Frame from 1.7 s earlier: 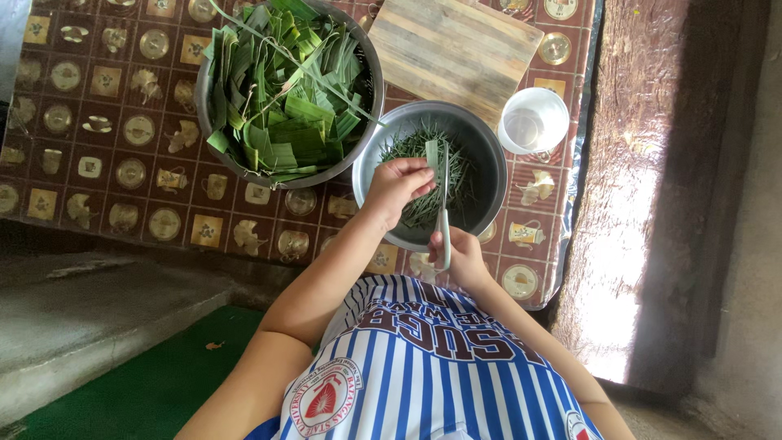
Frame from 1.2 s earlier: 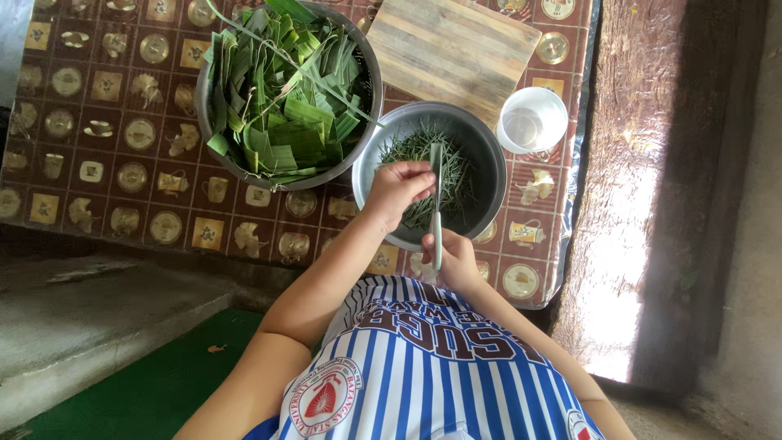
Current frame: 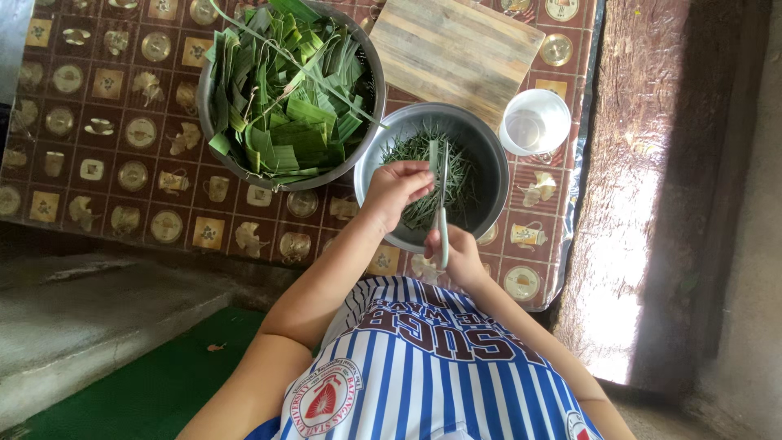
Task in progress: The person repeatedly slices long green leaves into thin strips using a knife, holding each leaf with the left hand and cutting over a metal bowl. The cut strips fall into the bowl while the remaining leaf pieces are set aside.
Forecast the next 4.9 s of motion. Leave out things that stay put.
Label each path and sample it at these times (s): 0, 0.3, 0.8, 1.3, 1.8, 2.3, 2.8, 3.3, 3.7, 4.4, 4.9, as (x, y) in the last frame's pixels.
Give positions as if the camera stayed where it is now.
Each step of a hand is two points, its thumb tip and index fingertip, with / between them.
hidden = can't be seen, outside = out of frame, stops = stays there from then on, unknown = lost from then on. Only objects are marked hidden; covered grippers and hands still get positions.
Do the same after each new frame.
ribbed green leaf piece: hidden hidden hidden hidden hidden hidden (349, 136) (411, 151) (430, 137) (446, 150) (438, 161)
left hand: (428, 175)/(430, 167) (428, 172)/(430, 166) (433, 185)/(435, 177) (428, 171)/(427, 163) (434, 177)/(433, 164) (369, 163)/(369, 152) (339, 153)/(338, 139) (415, 179)/(414, 174) (433, 172)/(434, 154) (445, 188)/(446, 167) (437, 193)/(440, 180)
right hand: (432, 231)/(429, 244) (425, 238)/(423, 252) (437, 226)/(433, 241) (425, 237)/(424, 251) (427, 230)/(426, 248) (449, 221)/(438, 241) (445, 231)/(435, 250) (430, 240)/(425, 255) (433, 243)/(432, 260) (439, 232)/(435, 249) (438, 227)/(435, 247)

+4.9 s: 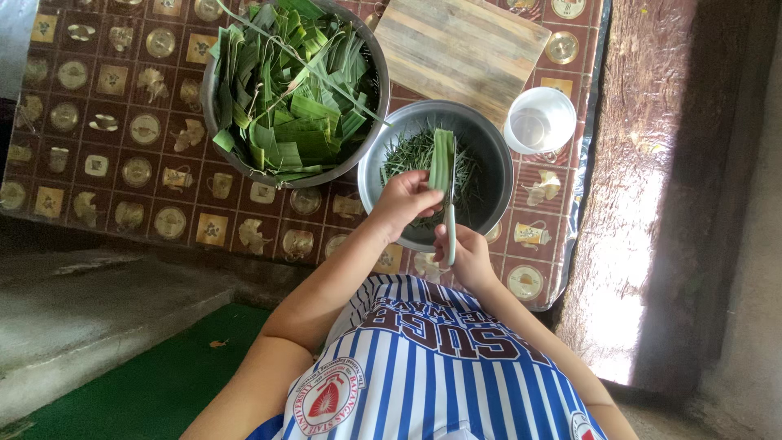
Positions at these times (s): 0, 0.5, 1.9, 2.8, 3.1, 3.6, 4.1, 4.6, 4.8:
ribbed green leaf piece: (441, 160) (441, 160) (445, 152) (435, 154) (430, 142) (442, 157) (439, 152) (436, 148) (443, 155)
left hand: (440, 192)/(443, 179) (424, 176)/(430, 169) (446, 169)/(448, 162) (439, 174)/(438, 168) (434, 161)/(435, 153) (444, 175)/(445, 167) (442, 173)/(443, 166) (438, 167)/(441, 160) (444, 175)/(444, 170)

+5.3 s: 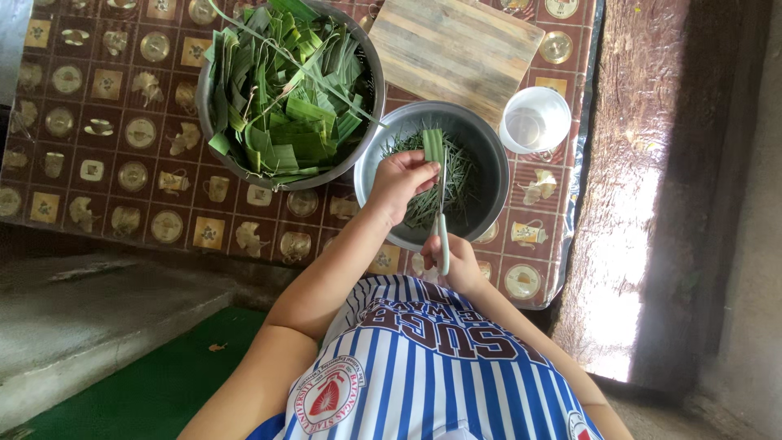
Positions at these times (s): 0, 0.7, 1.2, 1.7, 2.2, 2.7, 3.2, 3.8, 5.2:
scissors with pale handles: (441, 218) (455, 197) (443, 213) (449, 211) (441, 216) (446, 210) (443, 213) (438, 220) (444, 208)
ribbed green leaf piece: (433, 147) (442, 163) (438, 151) (438, 155) (439, 153) (440, 151) (444, 156) (432, 148) (441, 165)
left hand: (434, 166)/(436, 160) (442, 182)/(442, 176) (439, 170)/(441, 162) (442, 175)/(443, 169) (438, 172)/(440, 165) (438, 172)/(441, 166) (440, 175)/(441, 170) (433, 169)/(434, 163) (437, 185)/(437, 179)
right hand: (434, 237)/(426, 254) (445, 221)/(437, 241) (434, 233)/(428, 251) (438, 231)/(428, 250) (432, 235)/(426, 253) (435, 230)/(427, 248) (433, 234)/(428, 255) (428, 238)/(422, 252) (432, 230)/(427, 251)

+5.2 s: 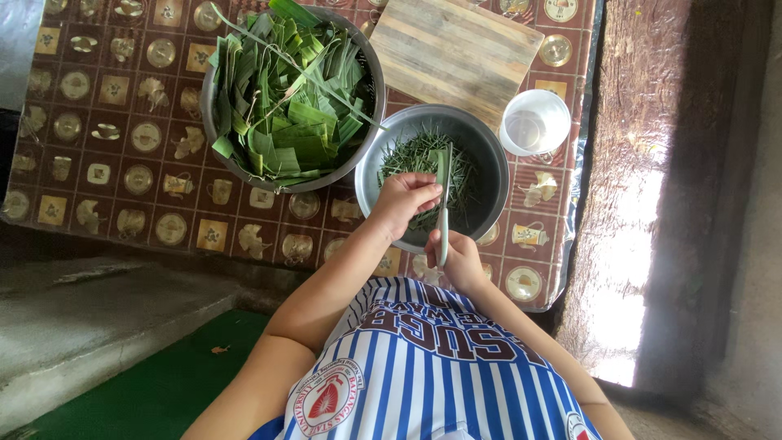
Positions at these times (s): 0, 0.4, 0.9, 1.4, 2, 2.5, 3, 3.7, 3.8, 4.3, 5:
scissors with pale handles: (445, 210) (440, 222) (445, 209) (440, 220) (439, 221) (441, 215) (438, 220) (444, 211) (453, 205) (449, 214) (430, 195)
ribbed green leaf piece: (442, 167) (439, 153) (442, 163) (443, 159) (437, 156) (446, 162) (437, 153) (446, 165) hidden hidden hidden
left hand: (437, 187)/(438, 181) (433, 174)/(436, 167) (437, 184)/(437, 177) (438, 179)/(439, 172) (431, 178)/(433, 170) (437, 181)/(439, 174) (432, 173)/(431, 163) (441, 186)/(441, 180) (442, 197)/(442, 191) (341, 163)/(331, 146) (296, 154)/(290, 140)
right hand: (433, 232)/(428, 252) (431, 241)/(424, 257) (433, 231)/(427, 252) (429, 240)/(423, 257) (433, 241)/(421, 257) (430, 233)/(424, 254) (428, 240)/(423, 255) (434, 230)/(428, 253) (445, 224)/(434, 247) (449, 238)/(421, 242) (449, 202)/(430, 235)

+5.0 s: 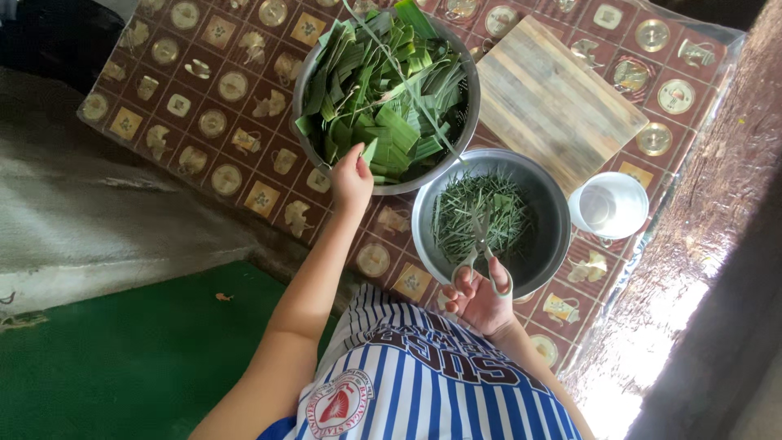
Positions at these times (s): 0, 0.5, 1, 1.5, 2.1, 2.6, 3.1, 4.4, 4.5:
scissors with pale handles: (481, 244) (472, 265) (462, 254) (430, 248) (476, 268) (499, 275) (500, 272) (501, 263) (501, 260)
broad pale green leaf piece: (369, 153) (465, 180) (461, 211) (405, 217) (473, 227) (506, 205) (515, 208) (506, 221) (505, 221)
left hand: (362, 159)/(361, 144) (431, 190)/(432, 168) (434, 213)/(434, 187) (399, 224)/(398, 204) (474, 245)/(477, 239) (510, 229)/(508, 221) (517, 231)/(516, 221) (507, 242)/(506, 238) (506, 243)/(506, 238)
right hand: (498, 258)/(470, 283) (472, 289)/(450, 298) (456, 266)/(443, 292) (433, 254)/(422, 287) (462, 285)/(456, 304) (493, 298)/(466, 302) (484, 292)/(469, 299) (485, 280)/(468, 296) (484, 277)/(468, 295)

